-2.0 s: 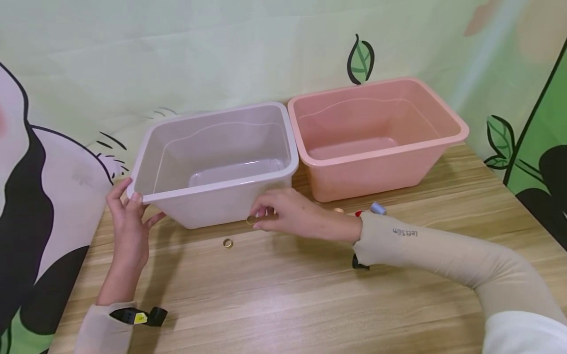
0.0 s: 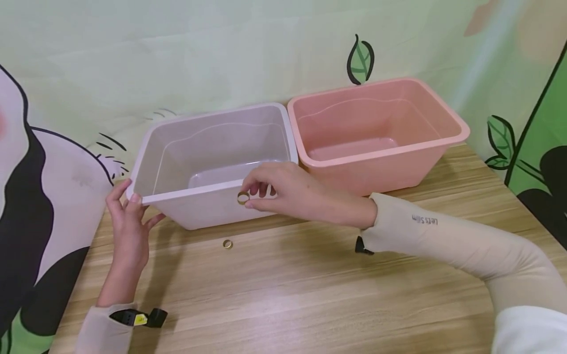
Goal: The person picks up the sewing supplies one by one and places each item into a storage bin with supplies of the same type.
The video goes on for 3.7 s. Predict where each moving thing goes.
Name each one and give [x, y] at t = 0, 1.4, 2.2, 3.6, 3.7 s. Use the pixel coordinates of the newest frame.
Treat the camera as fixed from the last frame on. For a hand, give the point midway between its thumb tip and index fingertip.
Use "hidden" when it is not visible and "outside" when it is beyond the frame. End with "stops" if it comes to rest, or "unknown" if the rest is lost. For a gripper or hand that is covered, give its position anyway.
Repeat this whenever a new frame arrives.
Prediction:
gold ring thimble: [243, 198] [240, 183] [233, 172] [224, 157] [222, 155]
right hand: [244, 198] [242, 186] [236, 174] [227, 161] [226, 159]

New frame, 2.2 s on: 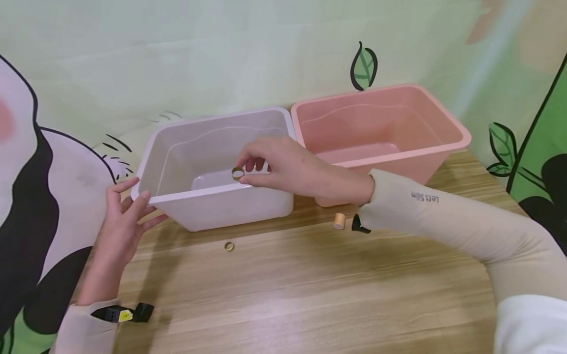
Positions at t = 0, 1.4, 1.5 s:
gold ring thimble: [237, 174] [229, 159] [227, 157]
right hand: [240, 176] [232, 163] [231, 161]

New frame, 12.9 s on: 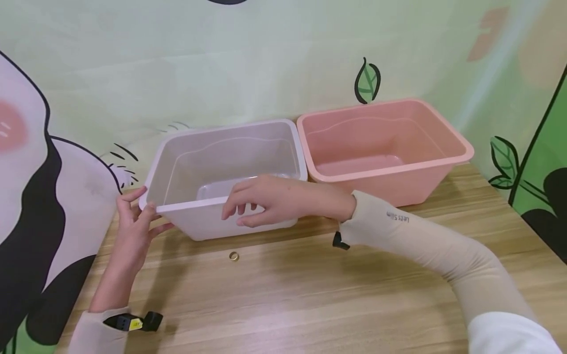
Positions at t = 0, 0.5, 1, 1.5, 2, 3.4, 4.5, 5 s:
right hand: [233, 218] [233, 233] [238, 242] [241, 245] [242, 246] [242, 248] [241, 248] [238, 251]

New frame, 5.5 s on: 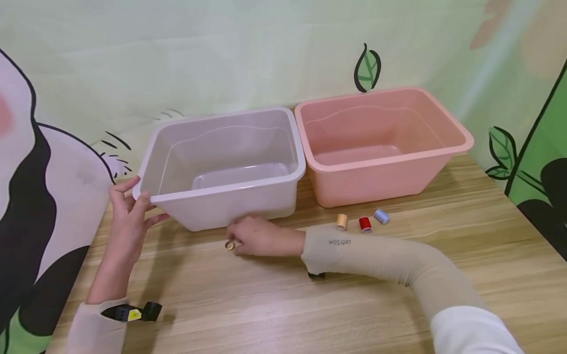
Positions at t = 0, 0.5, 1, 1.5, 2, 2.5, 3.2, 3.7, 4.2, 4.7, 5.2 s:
gold ring thimble: [229, 246] [229, 245] [229, 247] [231, 255] [233, 250] [236, 243] [236, 240] [235, 240] [239, 236] [240, 231] [236, 229]
right hand: [233, 242] [233, 243] [232, 243] [232, 251] [233, 247] [237, 241] [238, 239] [236, 238] [239, 234] [240, 230] [237, 228]

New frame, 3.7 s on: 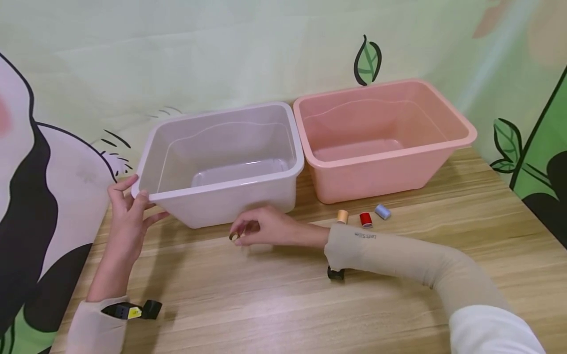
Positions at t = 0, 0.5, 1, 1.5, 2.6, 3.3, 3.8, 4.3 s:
gold ring thimble: [234, 237] [239, 233] [239, 228] [234, 227] [232, 220] [228, 220] [225, 217] [224, 212]
right hand: [235, 235] [239, 231] [239, 227] [236, 226] [233, 221] [230, 220] [228, 218] [226, 214]

